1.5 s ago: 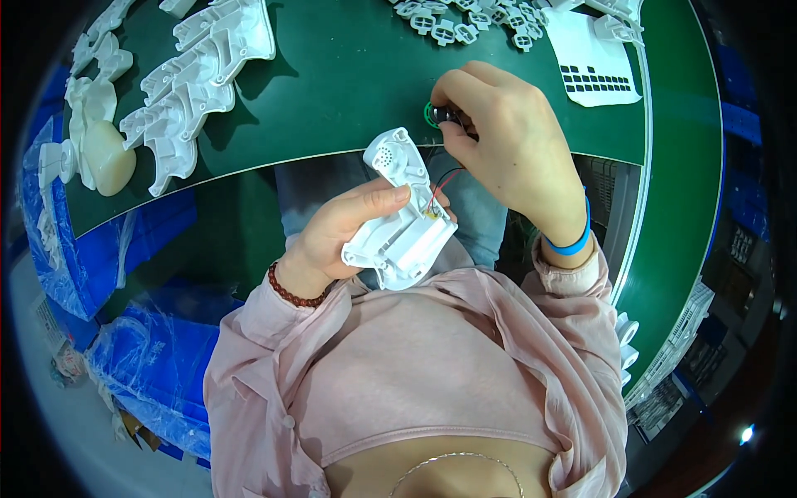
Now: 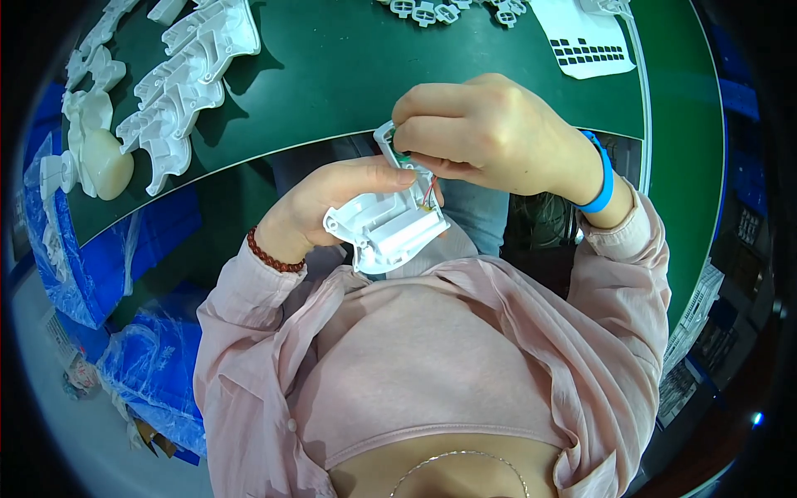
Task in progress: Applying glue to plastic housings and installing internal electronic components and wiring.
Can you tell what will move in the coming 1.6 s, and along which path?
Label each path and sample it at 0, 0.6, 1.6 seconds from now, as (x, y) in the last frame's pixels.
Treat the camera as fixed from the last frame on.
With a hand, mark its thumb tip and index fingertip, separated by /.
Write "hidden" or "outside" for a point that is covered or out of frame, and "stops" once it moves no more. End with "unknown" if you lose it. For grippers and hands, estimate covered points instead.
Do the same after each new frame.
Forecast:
white plastic housing shell: (391, 217) (388, 208) (395, 200)
small round green speaker: (405, 161) (388, 134) (396, 132)
small circuit board with wires: hidden (416, 125) (464, 128)
left hand: (404, 173)/(440, 180) (401, 167)/(435, 180) (392, 144)/(363, 185)
right hand: (431, 158)/(419, 141) (435, 158)/(420, 144) (480, 139)/(485, 105)

